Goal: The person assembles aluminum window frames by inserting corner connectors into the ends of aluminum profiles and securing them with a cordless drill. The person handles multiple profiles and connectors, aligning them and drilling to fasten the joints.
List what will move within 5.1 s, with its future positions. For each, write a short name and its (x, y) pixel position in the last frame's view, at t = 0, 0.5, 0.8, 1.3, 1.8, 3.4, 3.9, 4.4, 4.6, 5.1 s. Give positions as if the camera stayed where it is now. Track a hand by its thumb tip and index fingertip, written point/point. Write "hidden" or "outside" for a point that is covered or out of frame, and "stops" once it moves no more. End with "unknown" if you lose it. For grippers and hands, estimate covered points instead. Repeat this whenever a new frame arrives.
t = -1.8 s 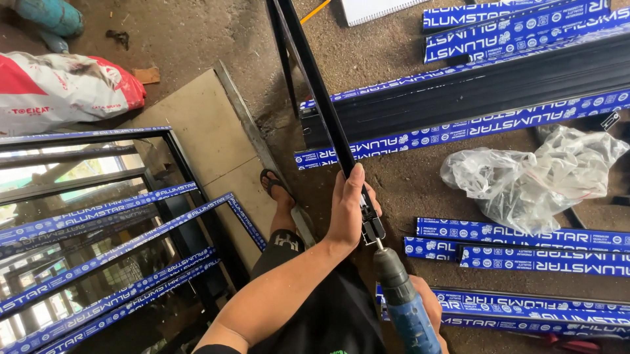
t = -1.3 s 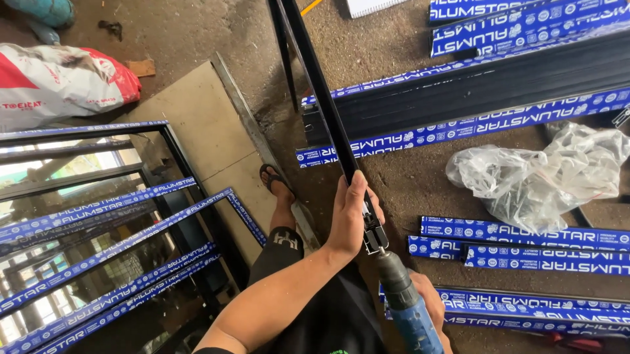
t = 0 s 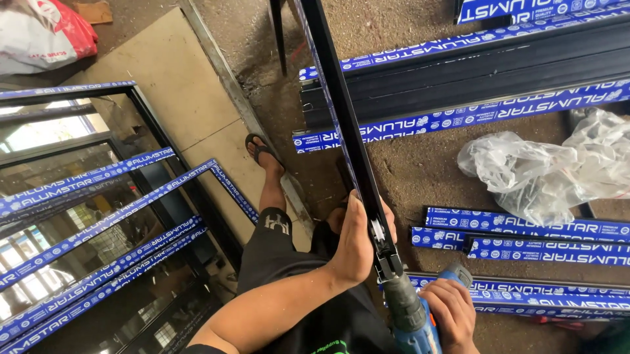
blue cordless drill: (415, 326) (433, 332) (431, 331) (439, 320) (435, 313) (434, 318) (445, 325) (443, 328) (441, 328) (435, 342)
partly assembled black aluminum window frame: (340, 106) (360, 117) (369, 138) (382, 144) (383, 141) (361, 94) (357, 102) (357, 95) (363, 94) (360, 120)
left hand: (358, 200)/(391, 220) (388, 201)/(405, 214) (385, 205)/(405, 214) (403, 204)/(414, 207) (405, 207)/(419, 225) (417, 236)/(403, 211) (411, 247)/(405, 211) (417, 253)/(399, 208) (417, 261)/(406, 213) (405, 261)/(399, 218)
right hand: (419, 305)/(419, 293) (437, 310)/(458, 308) (457, 341)/(455, 307) (412, 312)/(458, 292) (399, 307)/(400, 306) (408, 342)/(419, 319) (404, 315)/(404, 311) (402, 324)/(407, 309) (418, 333)/(405, 308) (402, 327)/(421, 317)

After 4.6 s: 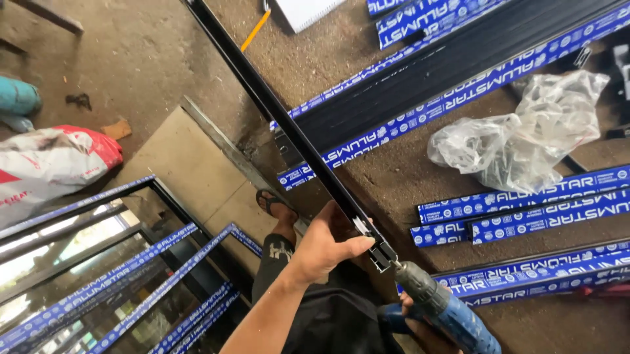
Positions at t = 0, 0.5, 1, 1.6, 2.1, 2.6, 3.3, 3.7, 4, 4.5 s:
blue cordless drill: (445, 311) (443, 326) (437, 330) (429, 334) (424, 347) (426, 347) outside (426, 352) stops
partly assembled black aluminum window frame: (287, 122) (292, 141) (304, 153) (292, 158) (295, 176) (293, 175) (299, 167) (297, 165) (303, 163) (304, 165)
left hand: (371, 239)/(362, 205) (368, 245)/(362, 213) (352, 216)/(364, 221) (333, 216)/(358, 221) (330, 227)/(359, 239) (330, 227)/(358, 244) (347, 236)/(360, 244) (342, 236)/(356, 253) (348, 232)/(353, 251) (343, 235)/(369, 240)
right hand: (424, 321)/(407, 301) (408, 319)/(422, 304) (440, 308)/(444, 318) (428, 327)/(426, 309) (406, 343)/(426, 326) (417, 346)/(429, 326) (414, 347)/(436, 338) (421, 337)/(429, 322) outside/(431, 330) (421, 348)/(437, 330)

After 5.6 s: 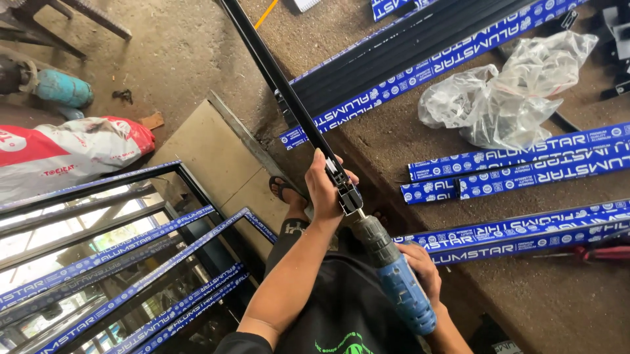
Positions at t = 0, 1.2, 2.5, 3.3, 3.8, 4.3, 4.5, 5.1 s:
blue cordless drill: (397, 276) (398, 270) (456, 188) (443, 186) stops
partly assembled black aluminum window frame: (285, 90) (281, 87) (278, 75) (290, 62) (286, 60) (279, 68) (280, 71) (283, 76)
left hand: (316, 155)/(346, 166) (319, 154)/(354, 172) (360, 184)/(366, 162) (363, 171)/(368, 153) (367, 172)/(371, 155) (353, 188)/(365, 168) (355, 188)/(364, 166) (346, 185)/(356, 171)
right hand: (388, 278)/(403, 261) (392, 267)/(398, 243) (454, 197)/(472, 167) (368, 182)/(386, 163) (365, 179)/(385, 166) (350, 190)/(373, 176) (348, 189)/(369, 174) (350, 194)/(370, 183)

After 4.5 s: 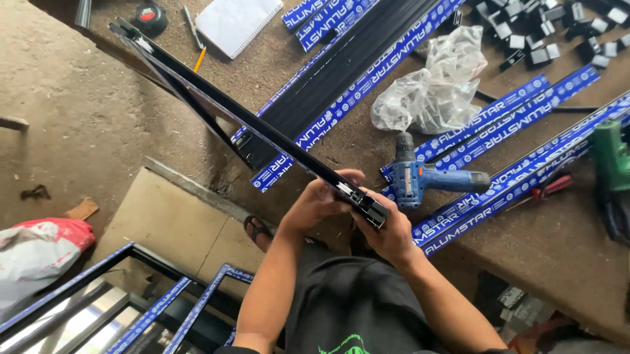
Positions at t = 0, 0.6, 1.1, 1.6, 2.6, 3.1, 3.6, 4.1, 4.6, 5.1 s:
partly assembled black aluminum window frame: (250, 121) (256, 125) (248, 129) (252, 124) (252, 120) (257, 120) (259, 124) (259, 124) (263, 122) (270, 131)
left hand: (358, 208)/(357, 184) (347, 208)/(352, 191) (339, 209)/(345, 196) (343, 207)/(346, 190) (355, 194)/(357, 179) (345, 198)/(355, 187) (351, 201)/(361, 192) (350, 205)/(358, 194) (357, 209)/(370, 188) (351, 194)/(359, 181)
right hand: (352, 211)/(368, 191) (355, 215)/(371, 199) (350, 215)/(363, 200) (349, 209)/(361, 197) (361, 204)/(375, 194) (353, 206)/(372, 195) (366, 215)/(378, 205) (361, 205)/(377, 200) (361, 208)/(377, 198) (434, 201)/(423, 161)

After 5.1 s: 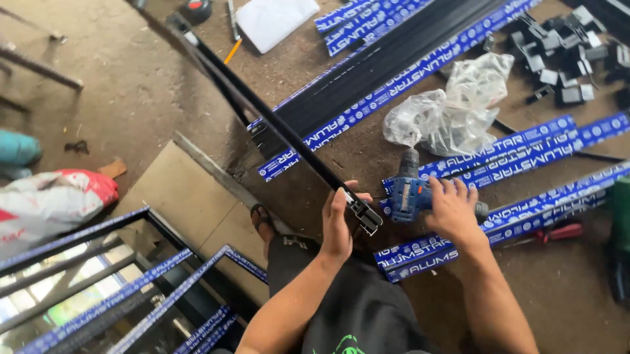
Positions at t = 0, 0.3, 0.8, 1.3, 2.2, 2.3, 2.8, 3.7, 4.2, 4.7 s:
blue cordless drill: (418, 198) (418, 193) (438, 289) (438, 287) (425, 285) stops
partly assembled black aluminum window frame: (273, 120) (269, 126) (282, 133) (287, 134) (285, 134) (285, 134) (288, 136) (285, 136) stops
left hand: (337, 191)/(350, 182) (310, 185)/(337, 184) (325, 188)/(342, 191) (329, 191)/(352, 193) (336, 190)/(361, 203) (337, 190)/(364, 206) (337, 190)/(364, 204) (334, 191)/(360, 203) (334, 166)/(346, 177) (332, 169)/(345, 180)
right hand: (427, 217)/(423, 176) (437, 214)/(433, 182) (417, 303)/(415, 297) (419, 304)/(415, 295) (414, 287)/(417, 263) (415, 283)/(417, 263) (418, 273)/(416, 261) (423, 266)/(420, 252) stops

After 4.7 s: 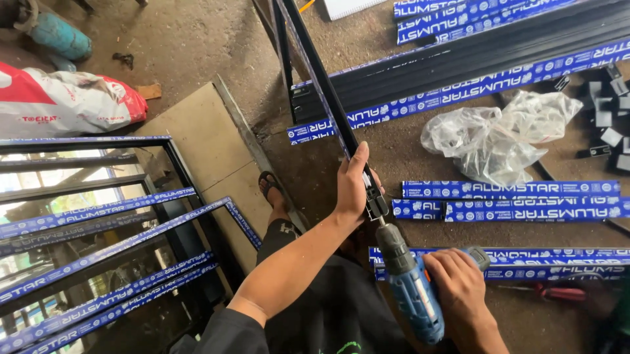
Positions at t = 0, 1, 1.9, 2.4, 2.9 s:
blue cordless drill: (411, 283) (407, 280) (485, 219) (480, 214) (480, 214)
partly assembled black aluminum window frame: (329, 96) (324, 86) (303, 95) (295, 137) (169, 164)
left hand: (366, 145)/(373, 162) (364, 142)/(369, 164) (327, 139)/(337, 139) (209, 11)/(224, 29) (103, 78)/(117, 71)
right hand: (418, 271)/(422, 258) (425, 274)/(422, 248) (475, 235)/(504, 216) (342, 222)/(332, 222) (280, 233)/(285, 225)

